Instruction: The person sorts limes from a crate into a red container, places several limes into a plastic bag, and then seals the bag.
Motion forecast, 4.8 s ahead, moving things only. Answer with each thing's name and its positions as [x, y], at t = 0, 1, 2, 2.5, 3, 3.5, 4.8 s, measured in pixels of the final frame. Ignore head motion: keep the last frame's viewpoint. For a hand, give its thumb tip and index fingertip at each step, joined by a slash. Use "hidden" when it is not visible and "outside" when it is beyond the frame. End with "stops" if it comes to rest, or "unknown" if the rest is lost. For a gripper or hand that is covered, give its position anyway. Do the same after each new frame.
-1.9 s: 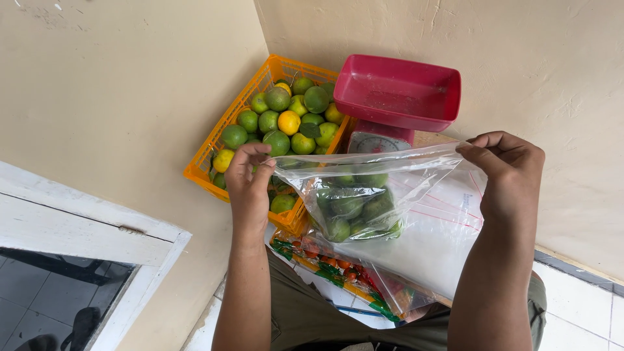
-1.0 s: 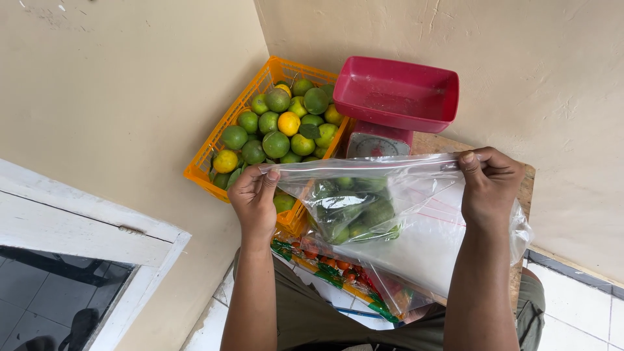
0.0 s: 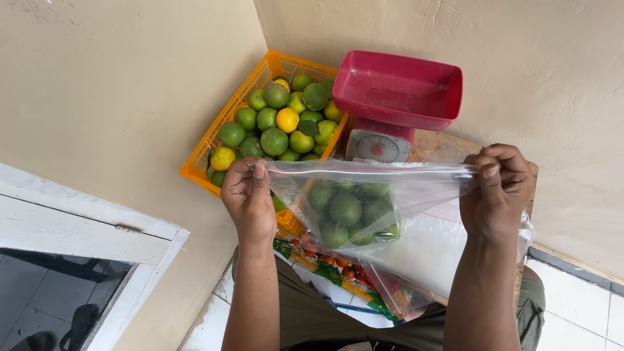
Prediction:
clear zip bag of limes: [356, 203] [335, 209] [332, 221] [329, 221] [332, 220] stops
left hand: [260, 169]/[261, 162] [302, 181]/[292, 180] [303, 195]/[303, 192] [301, 183]/[304, 192] [303, 185]/[305, 193] [316, 185]/[318, 188] [324, 188]/[323, 189]
right hand: [491, 167]/[485, 154] [329, 189]/[330, 165] [317, 190]/[318, 184] [319, 187]/[317, 187] [327, 190]/[324, 186] [329, 187]/[326, 187] [336, 190]/[333, 188]

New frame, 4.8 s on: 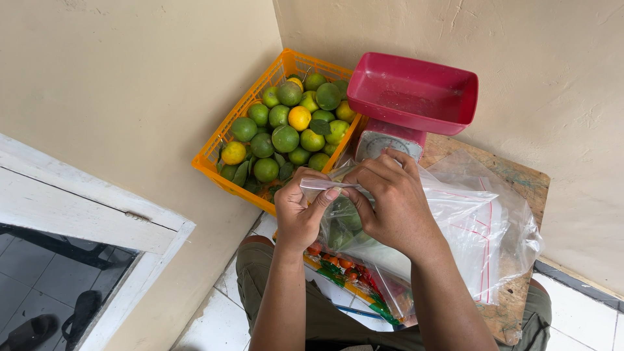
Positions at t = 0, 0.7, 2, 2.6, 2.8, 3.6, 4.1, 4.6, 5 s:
clear zip bag of limes: [346, 218] [349, 213] [346, 216] [351, 213] [353, 216] [360, 210] [360, 211] [362, 214] [369, 209]
left hand: [335, 187]/[334, 188] [320, 183]/[322, 186] [324, 186]/[323, 188] [314, 178]/[302, 167] [363, 191]/[349, 180] [360, 189]/[353, 188] [349, 182]/[346, 190] [364, 192]/[358, 195] [359, 188]/[355, 191]
right hand: [347, 189]/[344, 187] [353, 189]/[353, 188] [346, 191]/[347, 194] [355, 185]/[354, 190] [356, 184]/[356, 187] [372, 186]/[371, 188] [376, 194]/[377, 185] [373, 196]/[379, 193] [390, 192]/[394, 194]

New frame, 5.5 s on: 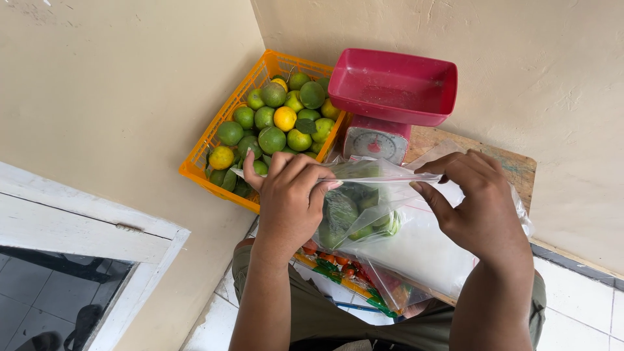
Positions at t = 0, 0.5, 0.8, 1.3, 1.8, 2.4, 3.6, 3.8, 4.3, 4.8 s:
clear zip bag of limes: [359, 202] [378, 196] [382, 198] [383, 196] [381, 196] [376, 198] [367, 200] stops
left hand: [336, 178]/[330, 185] [389, 198]/[386, 200] [398, 201]/[393, 202] [394, 199]/[391, 201] [389, 199]/[384, 203] [382, 200]/[377, 205] [370, 206]/[366, 210] [370, 205]/[365, 213] [365, 203]/[368, 202] [359, 203]/[365, 207]
right hand: [412, 185]/[421, 174] [403, 203]/[408, 198] [408, 202]/[411, 203] [410, 198]/[407, 204] [405, 198]/[407, 204] [391, 204]/[395, 209] [383, 210]/[386, 211] [375, 218]/[379, 212] [380, 207]/[382, 211] [370, 217]/[373, 210]

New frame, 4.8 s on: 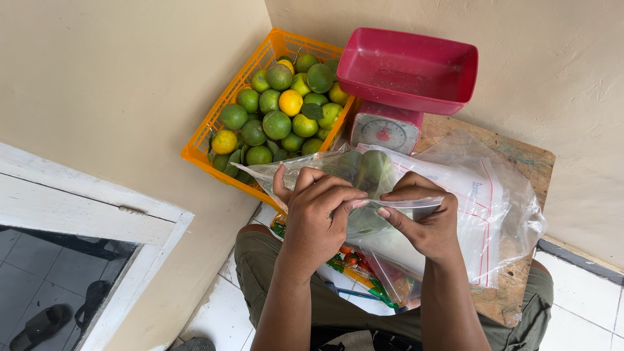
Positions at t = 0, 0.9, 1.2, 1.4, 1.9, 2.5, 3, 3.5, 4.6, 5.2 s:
clear zip bag of limes: [371, 190] [373, 189] [375, 189] [374, 190] [371, 188] [370, 190] [367, 192] [369, 196] [356, 201] [354, 201]
left hand: [366, 195]/[372, 199] [374, 196]/[370, 203] [379, 197]/[376, 202] [369, 192]/[373, 196] [369, 193]/[374, 201] [366, 194]/[361, 199] [365, 194]/[359, 202] [361, 191]/[359, 195] [352, 190]/[353, 195] [337, 191]/[336, 200]
right hand: [376, 209]/[380, 201] [382, 206]/[384, 204] [382, 201]/[383, 202] [390, 192]/[389, 198] [378, 199]/[381, 198] [379, 195]/[384, 200] [371, 201]/[374, 194] [387, 188]/[387, 196] [358, 196]/[387, 195] [365, 192]/[393, 198]

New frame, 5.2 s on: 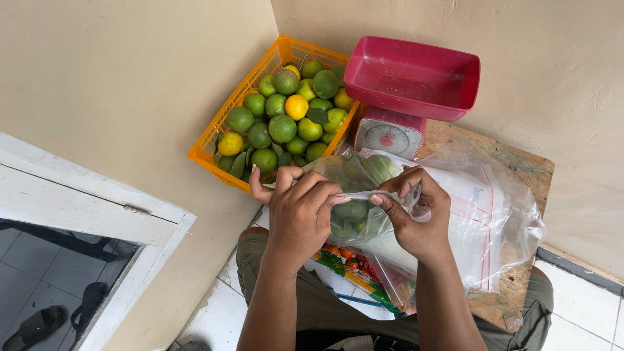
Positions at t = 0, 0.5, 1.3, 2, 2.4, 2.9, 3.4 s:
clear zip bag of limes: [360, 202] [355, 201] [360, 197] [362, 196] [361, 193] [373, 183] [472, 185]
left hand: [344, 192]/[343, 200] [322, 187]/[319, 196] [279, 169]/[281, 166] [334, 193]/[325, 169] [343, 191]/[332, 211] [336, 183]/[344, 178] [447, 172]/[452, 166]
right hand: [371, 194]/[398, 200] [377, 193]/[406, 196] [429, 182]/[442, 172] [372, 212]/[380, 201] [370, 191]/[377, 183] [413, 183]/[404, 179] [524, 209]/[518, 202]

